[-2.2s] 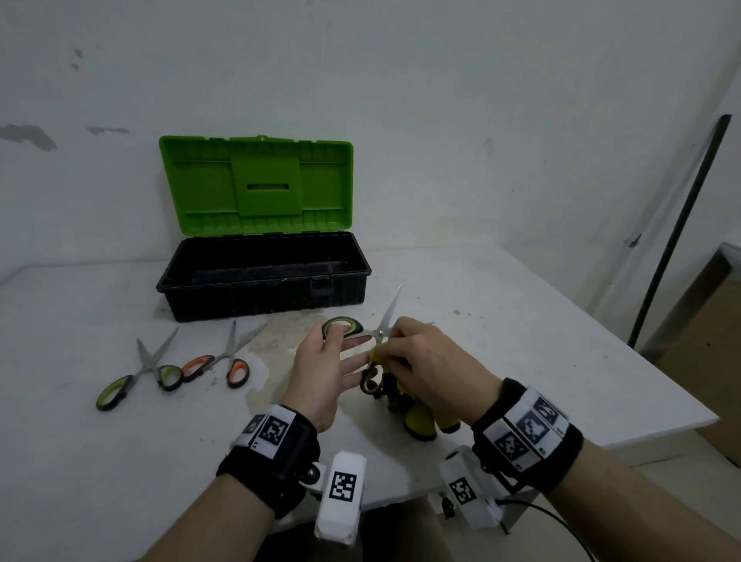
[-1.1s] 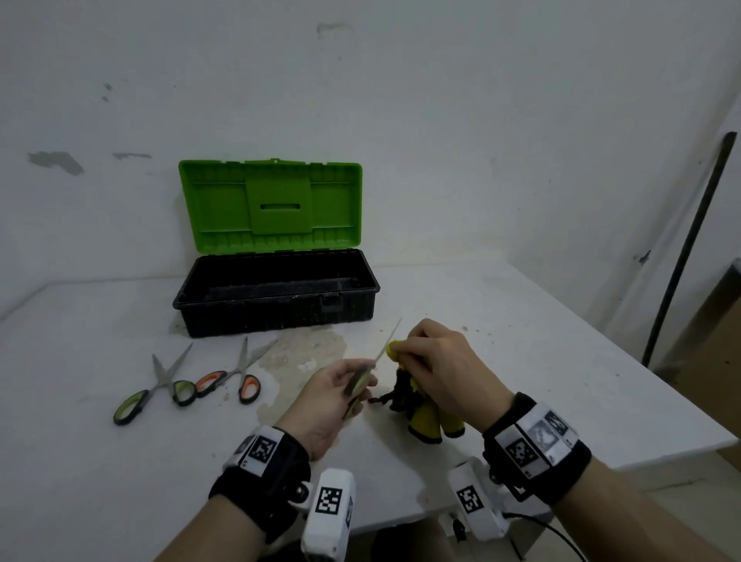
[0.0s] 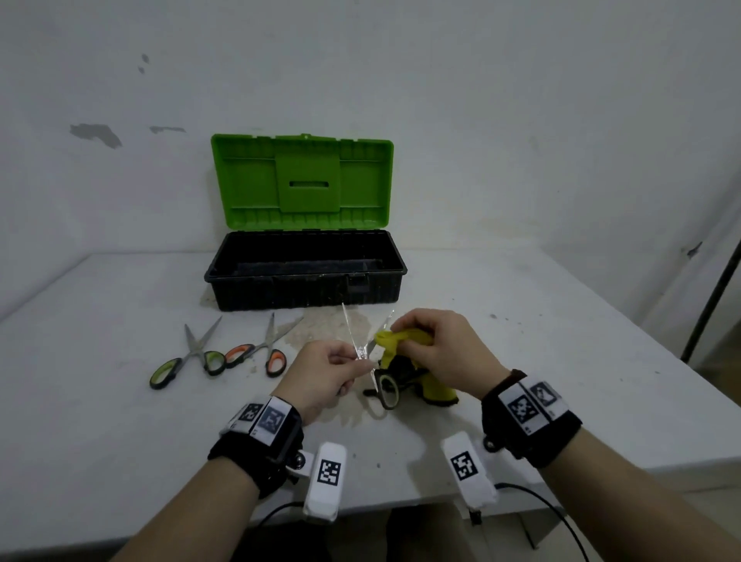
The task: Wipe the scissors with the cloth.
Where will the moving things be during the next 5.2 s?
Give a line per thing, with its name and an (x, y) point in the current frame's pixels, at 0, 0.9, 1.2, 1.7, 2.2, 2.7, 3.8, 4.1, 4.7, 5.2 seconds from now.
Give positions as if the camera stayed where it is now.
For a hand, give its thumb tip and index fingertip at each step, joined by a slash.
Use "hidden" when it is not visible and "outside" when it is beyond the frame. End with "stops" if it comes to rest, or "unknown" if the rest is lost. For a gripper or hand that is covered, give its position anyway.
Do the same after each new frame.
green-handled scissors: (366, 360) (374, 357) (378, 357) (378, 358) (379, 354) (382, 357) (387, 366) (383, 352) (368, 340) (370, 351)
yellow and black cloth: (418, 371) (413, 334) (420, 369) (432, 367) (420, 355) (417, 387) (422, 394) (422, 388) (414, 388) (415, 392)
left hand: (371, 363)/(362, 368) (373, 355)/(372, 364) (377, 358)/(375, 364) (378, 360)/(378, 364) (378, 354)/(377, 358) (382, 355)/(379, 361) (382, 378)/(383, 364) (378, 350)/(372, 340) (364, 326)/(372, 331) (378, 347)/(386, 336)
right hand: (394, 342)/(393, 334) (411, 315)/(406, 318) (413, 330)/(406, 328) (413, 331)/(408, 333) (401, 344)/(393, 339) (404, 349)/(395, 345) (406, 351)/(395, 348) (408, 341)/(399, 339) (400, 341)/(392, 340) (392, 353)/(392, 350)

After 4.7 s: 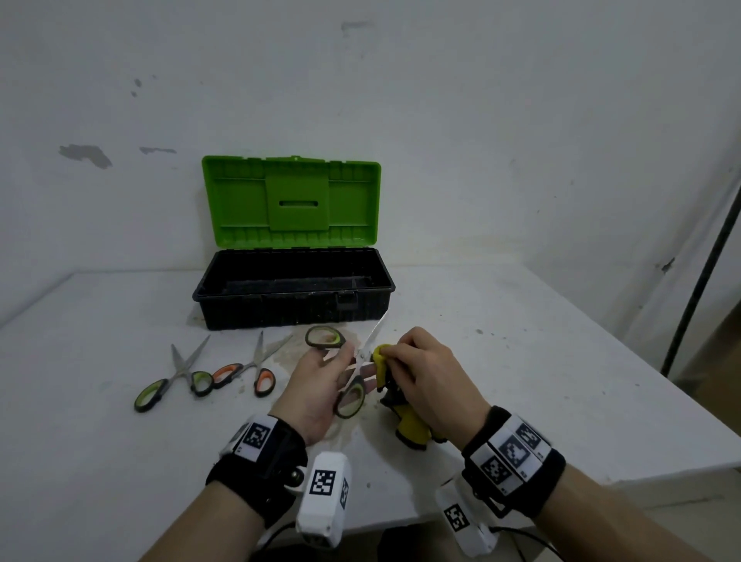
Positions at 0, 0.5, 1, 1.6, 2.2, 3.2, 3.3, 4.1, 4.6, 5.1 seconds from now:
green-handled scissors: (358, 358) (360, 369) (362, 369) (368, 370) (371, 369) (367, 371) (365, 371) (365, 366) (372, 362) (377, 368)
yellow and black cloth: (403, 406) (404, 409) (409, 411) (410, 400) (421, 381) (420, 383) (418, 394) (408, 441) (411, 427) (407, 427)
left hand: (353, 344)/(361, 349) (368, 365)/(375, 354) (368, 364)/(374, 356) (367, 365)/(372, 358) (369, 366)/(374, 361) (365, 364)/(371, 363) (353, 351)/(368, 362) (350, 350)/(371, 351) (355, 344)/(376, 344) (353, 345)/(378, 348)
right hand: (389, 359)/(381, 358) (381, 370)/(381, 368) (386, 364)/(385, 367) (399, 344)/(393, 351) (417, 321)/(408, 328) (412, 332)/(406, 349) (401, 345)/(397, 361) (371, 392)/(363, 395) (381, 376)/(376, 375) (380, 364)/(376, 367)

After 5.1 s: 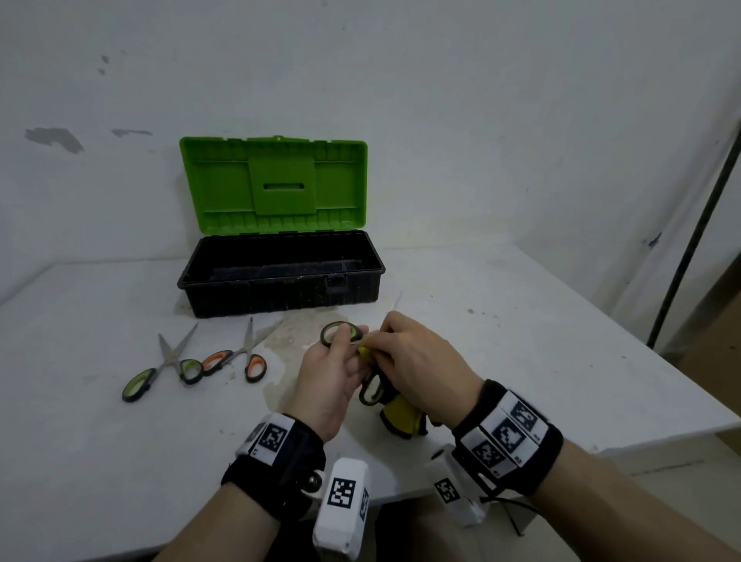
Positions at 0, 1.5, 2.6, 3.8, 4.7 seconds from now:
green-handled scissors: (368, 349) (368, 342) (375, 338) (372, 336) (373, 305)
yellow and black cloth: (399, 406) (400, 405) (393, 408) (433, 378) (468, 348)
left hand: (343, 327)/(368, 330) (337, 322)/(362, 325) (341, 326)/(367, 327) (336, 322)/(362, 324) (334, 300)/(362, 299)
right hand: (371, 345)/(368, 349) (377, 350)/(375, 352) (379, 350)/(375, 351) (425, 327)/(418, 334) (382, 327)/(385, 345)

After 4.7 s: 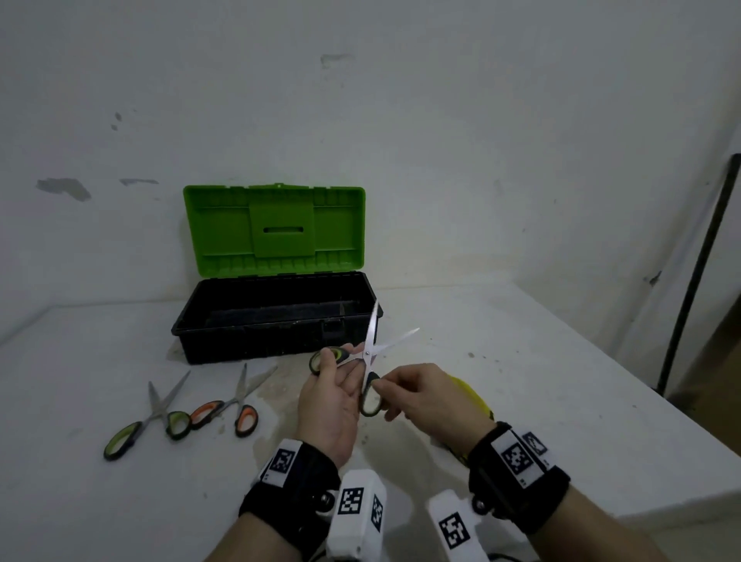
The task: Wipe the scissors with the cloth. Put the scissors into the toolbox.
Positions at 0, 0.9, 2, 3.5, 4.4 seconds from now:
green-handled scissors: (367, 356) (348, 336) (310, 294) hidden hidden
yellow and black cloth: (470, 400) (470, 400) hidden (435, 423) (432, 422)
left hand: (328, 350)/(357, 348) (333, 365)/(338, 363) (181, 297)/(174, 293) (222, 396)/(213, 384) (213, 391)/(218, 407)
right hand: (376, 380)/(379, 398) (365, 344)/(363, 358) (304, 300)/(325, 300) (428, 382)/(426, 380) (429, 409)/(464, 411)

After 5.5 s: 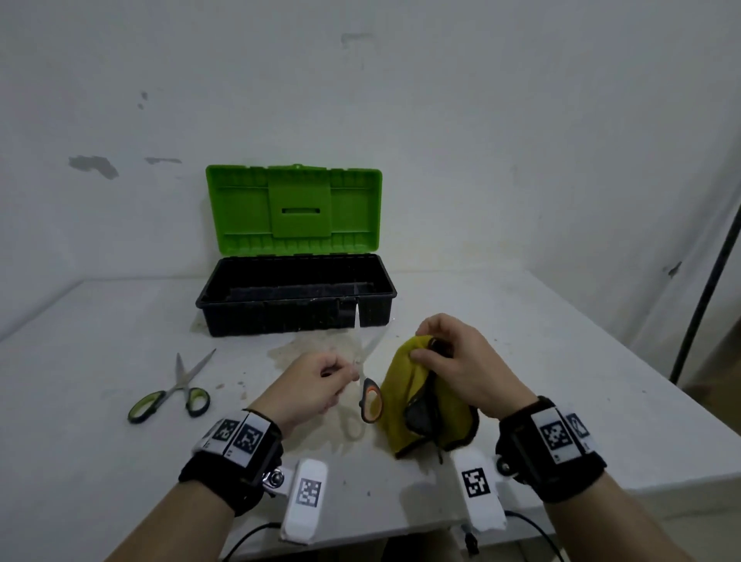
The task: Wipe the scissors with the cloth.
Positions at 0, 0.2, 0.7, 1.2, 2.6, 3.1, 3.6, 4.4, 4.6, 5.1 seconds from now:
yellow and black cloth: (423, 400) (408, 403) (400, 412) (407, 411) (412, 421) (412, 419) (420, 409) (412, 421) (413, 419) (405, 420)
orange-handled scissors: (361, 373) (371, 383) (376, 381) (375, 383) (376, 385) (373, 385) (368, 383) (376, 384) (378, 380) (363, 372)
left hand: (355, 364)/(356, 381) (370, 372)/(368, 391) (374, 368)/(373, 390) (374, 369)/(371, 389) (377, 377)/(373, 393) (373, 381)/(364, 397) (370, 380)/(362, 397) (367, 386)/(368, 379) (362, 379)/(369, 373) (351, 344)/(353, 352)
right hand: (414, 350)/(417, 338) (391, 355)/(399, 346) (390, 360)/(386, 345) (389, 357)/(391, 357) (387, 370)/(378, 369) (384, 368)/(378, 369) (402, 352)/(394, 351) (389, 365)/(382, 368) (392, 364)/(386, 363) (383, 363)/(379, 361)

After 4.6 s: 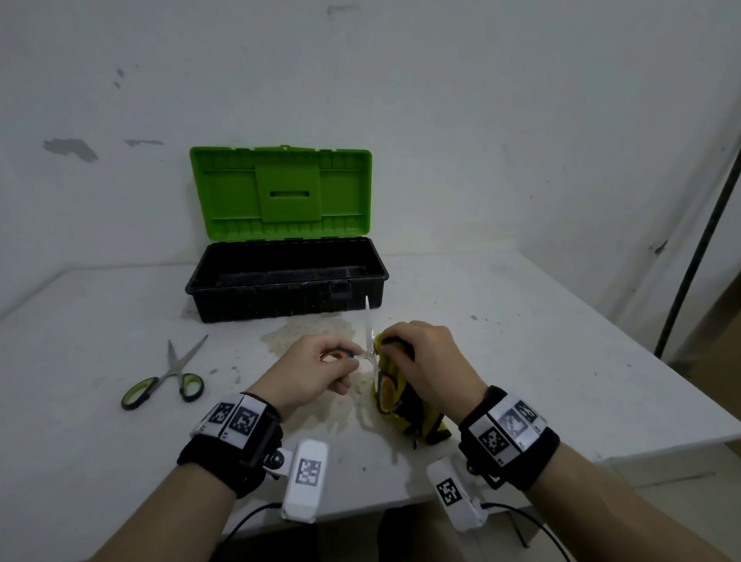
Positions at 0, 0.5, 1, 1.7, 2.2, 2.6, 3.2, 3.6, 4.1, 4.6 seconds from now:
yellow and black cloth: (406, 397) (399, 398) (386, 400) (392, 381) (402, 368) (401, 371) (391, 378) (388, 389) (386, 407) (380, 414)
orange-handled scissors: (372, 360) (356, 353) (348, 347) (352, 347) (352, 347) (351, 349) (351, 344) (348, 348) (349, 345) (349, 341)
left hand: (355, 360)/(363, 354) (343, 326)/(346, 333) (350, 342)/(357, 342) (352, 342)/(358, 344) (349, 341)/(356, 342) (351, 345)/(356, 345) (351, 339)/(359, 341) (350, 336)/(359, 340) (346, 337)/(357, 335) (344, 334)/(356, 332)
right hand: (385, 344)/(379, 344) (376, 344)/(372, 342) (364, 342)/(361, 336) (394, 314)/(388, 313) (413, 296)/(408, 297) (409, 300)/(404, 302) (374, 332)/(368, 332) (375, 331)/(369, 331) (360, 352)/(354, 353) (357, 361)/(350, 361)

